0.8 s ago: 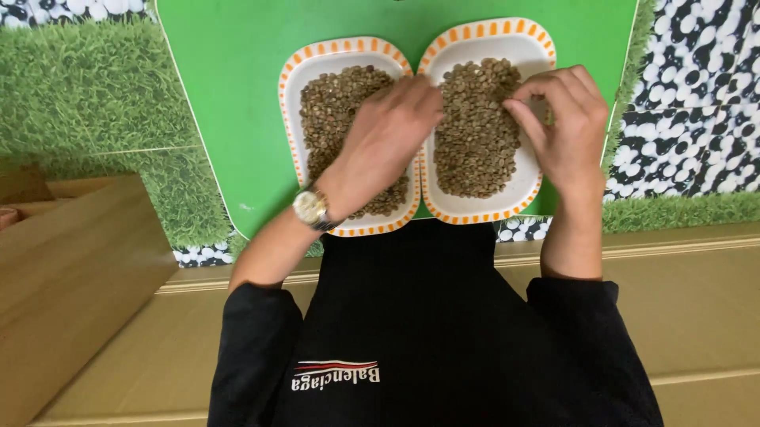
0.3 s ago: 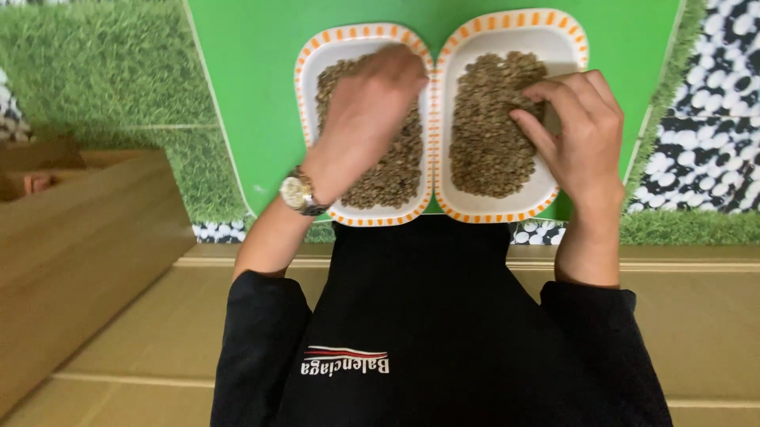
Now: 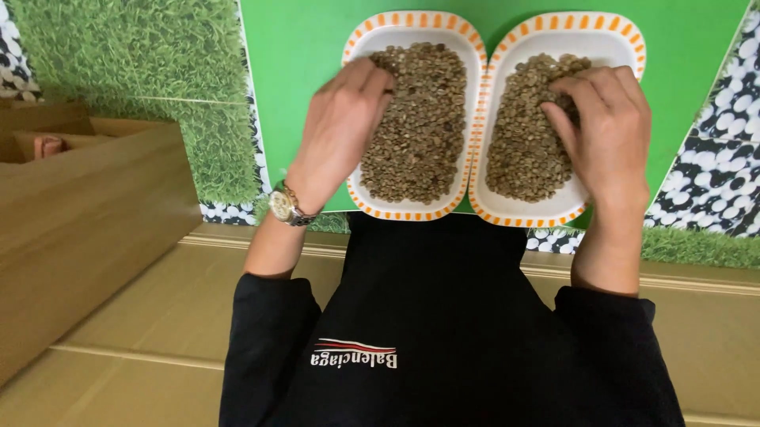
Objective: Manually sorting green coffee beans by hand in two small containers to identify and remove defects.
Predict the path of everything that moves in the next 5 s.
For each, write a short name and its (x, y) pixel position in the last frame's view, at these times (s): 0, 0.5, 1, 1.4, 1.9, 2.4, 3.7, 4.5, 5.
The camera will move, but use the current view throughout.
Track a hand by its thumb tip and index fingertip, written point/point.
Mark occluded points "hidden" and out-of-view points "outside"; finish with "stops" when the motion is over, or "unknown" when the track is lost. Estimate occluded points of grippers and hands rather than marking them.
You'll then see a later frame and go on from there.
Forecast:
left hand: (385, 88)/(383, 88) (384, 98)/(393, 85) (367, 113)/(360, 109) (377, 115)/(370, 110) (481, 139)/(499, 134) (520, 93)/(536, 89) (522, 131)/(534, 123) (492, 110)/(495, 104) (432, 80)/(428, 80)
right hand: (547, 105)/(559, 85) (496, 109)/(507, 97) (420, 93)/(411, 82) (439, 94)/(443, 90) (583, 114)/(598, 115) (550, 151)/(577, 122) (558, 138)/(568, 134) (576, 137)/(587, 137) (518, 111)/(532, 107)

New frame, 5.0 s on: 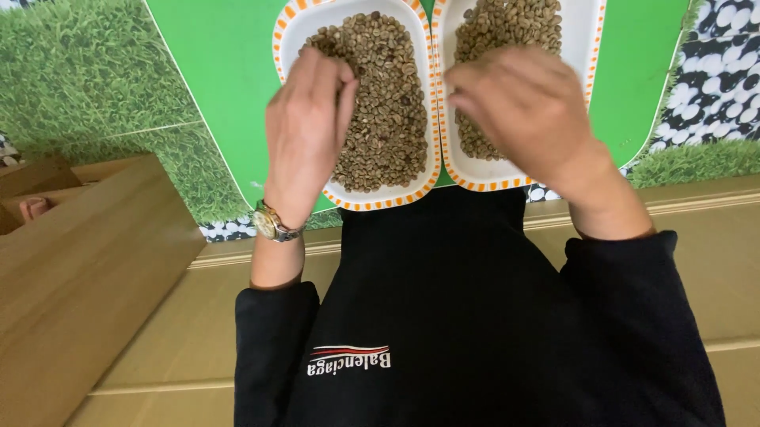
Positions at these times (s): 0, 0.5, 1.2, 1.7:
left hand: (348, 72)/(343, 75) (458, 136)/(475, 125) (458, 132)/(461, 129) (322, 77)/(306, 57)
right hand: (445, 86)/(457, 79) (559, 130)/(568, 120) (537, 137)/(544, 122) (414, 128)/(428, 112)

